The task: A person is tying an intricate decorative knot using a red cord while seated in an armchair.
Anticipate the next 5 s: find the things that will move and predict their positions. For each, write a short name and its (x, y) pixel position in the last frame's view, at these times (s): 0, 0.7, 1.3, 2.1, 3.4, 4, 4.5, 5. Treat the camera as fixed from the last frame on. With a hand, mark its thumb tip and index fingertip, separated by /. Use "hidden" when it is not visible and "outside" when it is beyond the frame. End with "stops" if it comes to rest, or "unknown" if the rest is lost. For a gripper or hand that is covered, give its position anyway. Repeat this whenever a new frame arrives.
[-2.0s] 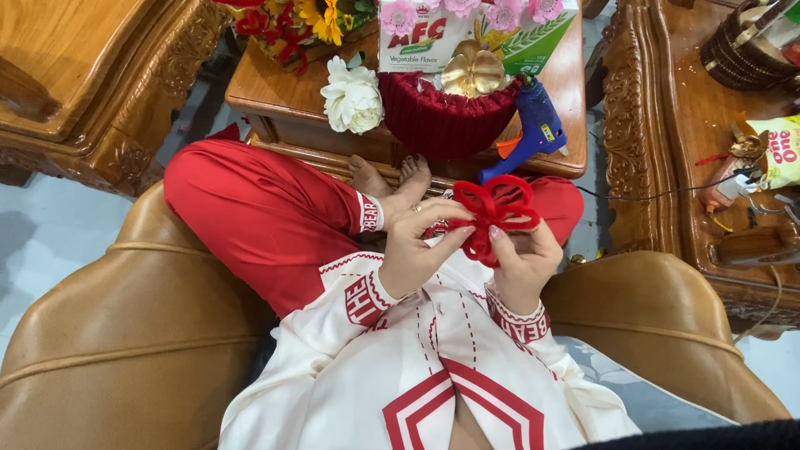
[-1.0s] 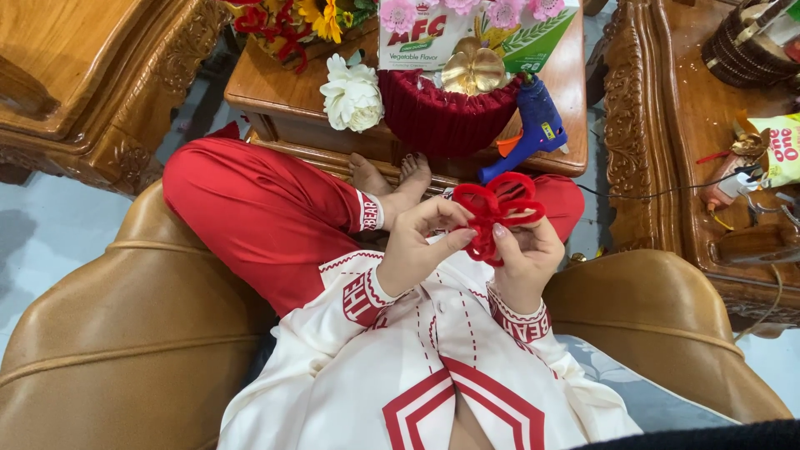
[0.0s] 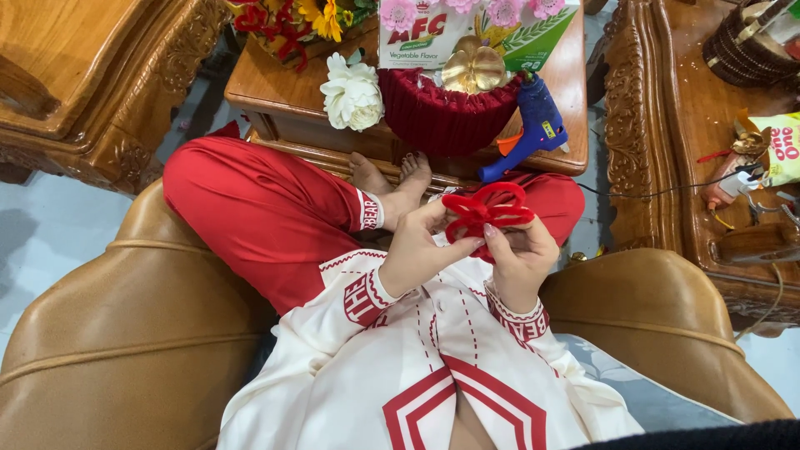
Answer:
left hand: (483, 241)/(478, 212) (468, 233)/(466, 215) (477, 233)/(471, 210) (485, 253)/(472, 208) (461, 227)/(466, 201) (457, 216)/(468, 213) (465, 234)/(461, 239) (462, 240)/(468, 249)
right hand: (482, 221)/(496, 213) (486, 222)/(493, 218) (485, 221)/(493, 214) (484, 224)/(490, 216) (483, 229)/(490, 225) (493, 229)/(492, 230) (513, 226)/(509, 226) (511, 224)/(511, 228)

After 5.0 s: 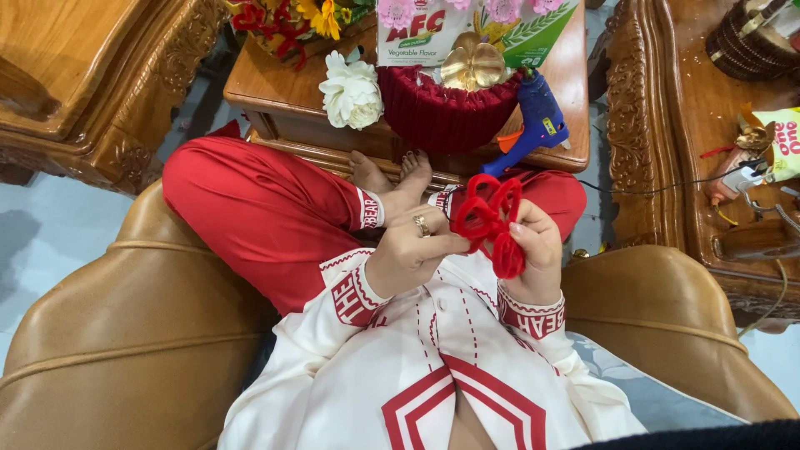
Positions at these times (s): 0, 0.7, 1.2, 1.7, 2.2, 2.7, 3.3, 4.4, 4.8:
red looped cord knot: (495, 225) (484, 224) (476, 228) (478, 227) (477, 227) (477, 227) (480, 216) stops
left hand: (461, 238)/(468, 247) (463, 256)/(471, 255) (464, 252)/(463, 234) (464, 250)/(464, 246) (463, 252)/(462, 248) (465, 251)/(464, 248) (443, 220)/(446, 219) (450, 214)/(457, 200) (469, 228)/(469, 223)
right hand: (511, 222)/(512, 226) (497, 225)/(496, 225) (490, 230)/(492, 230) (491, 228)/(493, 230) (492, 228)/(493, 229) (491, 228)/(492, 229) (492, 222)/(498, 226) (496, 223)/(500, 226) (499, 225)/(491, 217)

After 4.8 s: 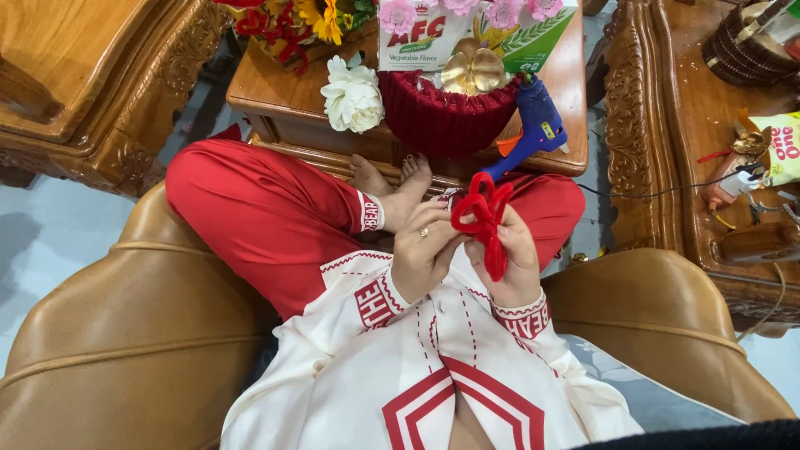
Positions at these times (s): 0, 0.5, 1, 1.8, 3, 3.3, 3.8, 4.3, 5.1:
red looped cord knot: (485, 220) (486, 211) (468, 202) (465, 207) (471, 212) (461, 209) (463, 220) (457, 212) (465, 215)
left hand: (468, 229)/(469, 225) (452, 206)/(451, 188) (480, 236)/(455, 191) (453, 222)/(450, 206) (453, 222)/(460, 212) (446, 211)/(455, 203) (450, 215)/(458, 202) (444, 210)/(448, 196) (459, 225)/(459, 209)
right hand: (497, 226)/(490, 219) (494, 221)/(503, 224) (476, 226)/(467, 217) (475, 232)/(475, 232) (466, 224)/(497, 187) (450, 235)/(505, 172) (467, 226)/(470, 221) (462, 225)/(467, 208) (466, 223)/(477, 216)

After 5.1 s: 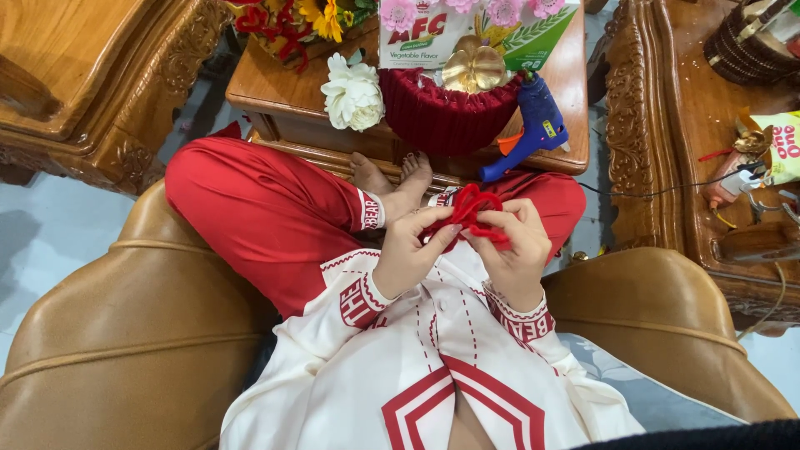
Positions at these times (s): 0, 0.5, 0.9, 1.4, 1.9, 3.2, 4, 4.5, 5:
left hand: (460, 225)/(460, 209) (466, 233)/(466, 213) (465, 226)/(460, 216) (459, 214)/(462, 215) (458, 210)/(462, 217) (451, 223)/(433, 212) (446, 220)/(430, 212) (447, 220)/(432, 208) (441, 210)/(434, 204)
right hand: (468, 224)/(479, 216) (472, 218)/(476, 216) (474, 221)/(477, 221) (472, 230)/(481, 226) (479, 246)/(494, 247) (486, 237)/(491, 233) (456, 237)/(470, 222) (447, 241)/(468, 228) (447, 238)/(459, 237)

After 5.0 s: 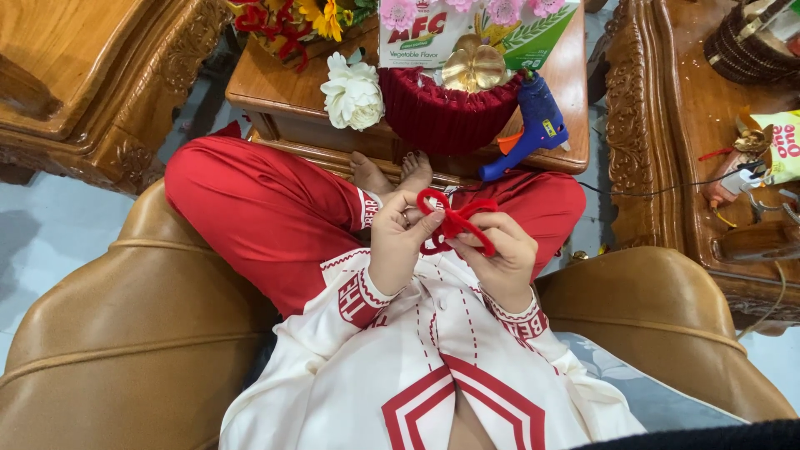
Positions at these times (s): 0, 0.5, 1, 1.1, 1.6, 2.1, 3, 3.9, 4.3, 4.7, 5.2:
red looped cord knot: (454, 221) (455, 217) (467, 216) (463, 214) (461, 211) (462, 216) (461, 214) (466, 214) (465, 218) (462, 229) (471, 216)
left hand: (440, 210)/(434, 203) (439, 210)/(433, 204) (467, 226)/(461, 210) (462, 221)/(458, 208) (459, 217)/(456, 208) (460, 222)/(461, 214) (444, 212)/(452, 221) (469, 213)/(468, 208) (464, 217)/(465, 217) (475, 230)/(474, 230) (471, 217)/(464, 209)
right hand: (447, 237)/(458, 236) (451, 227)/(460, 228) (476, 224)/(501, 201) (479, 225)/(511, 197) (447, 240)/(467, 219) (462, 241)/(483, 220) (464, 225)/(465, 217) (477, 234)/(483, 215) (492, 214)/(480, 213) (504, 226)/(489, 239) (475, 221)/(489, 203)

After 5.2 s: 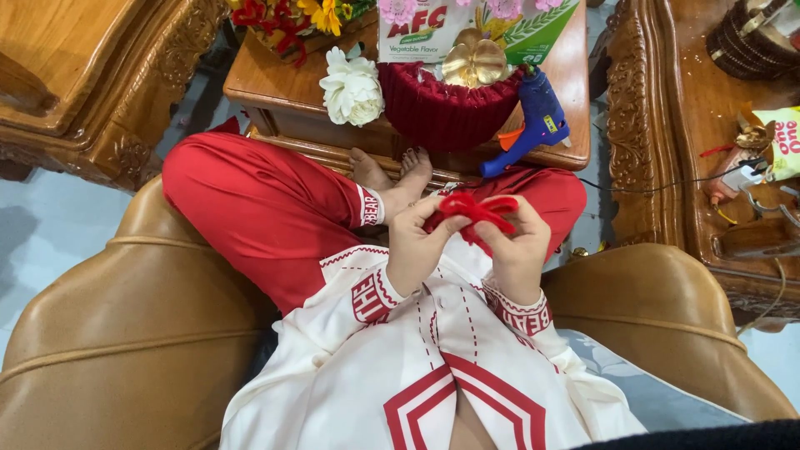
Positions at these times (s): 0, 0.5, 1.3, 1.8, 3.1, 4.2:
red looped cord knot: (471, 214) (472, 204) (481, 203) (458, 206) (467, 244) (471, 233)
left hand: (471, 214)/(465, 206) (468, 213)/(465, 209) (417, 182)/(443, 179) (454, 214)/(452, 200) (455, 209)/(456, 222) (460, 221)/(455, 185)
right hand: (476, 219)/(490, 200) (483, 202)/(489, 198) (510, 202)/(521, 218) (511, 231)/(512, 197) (467, 231)/(472, 241) (477, 226)/(482, 229)

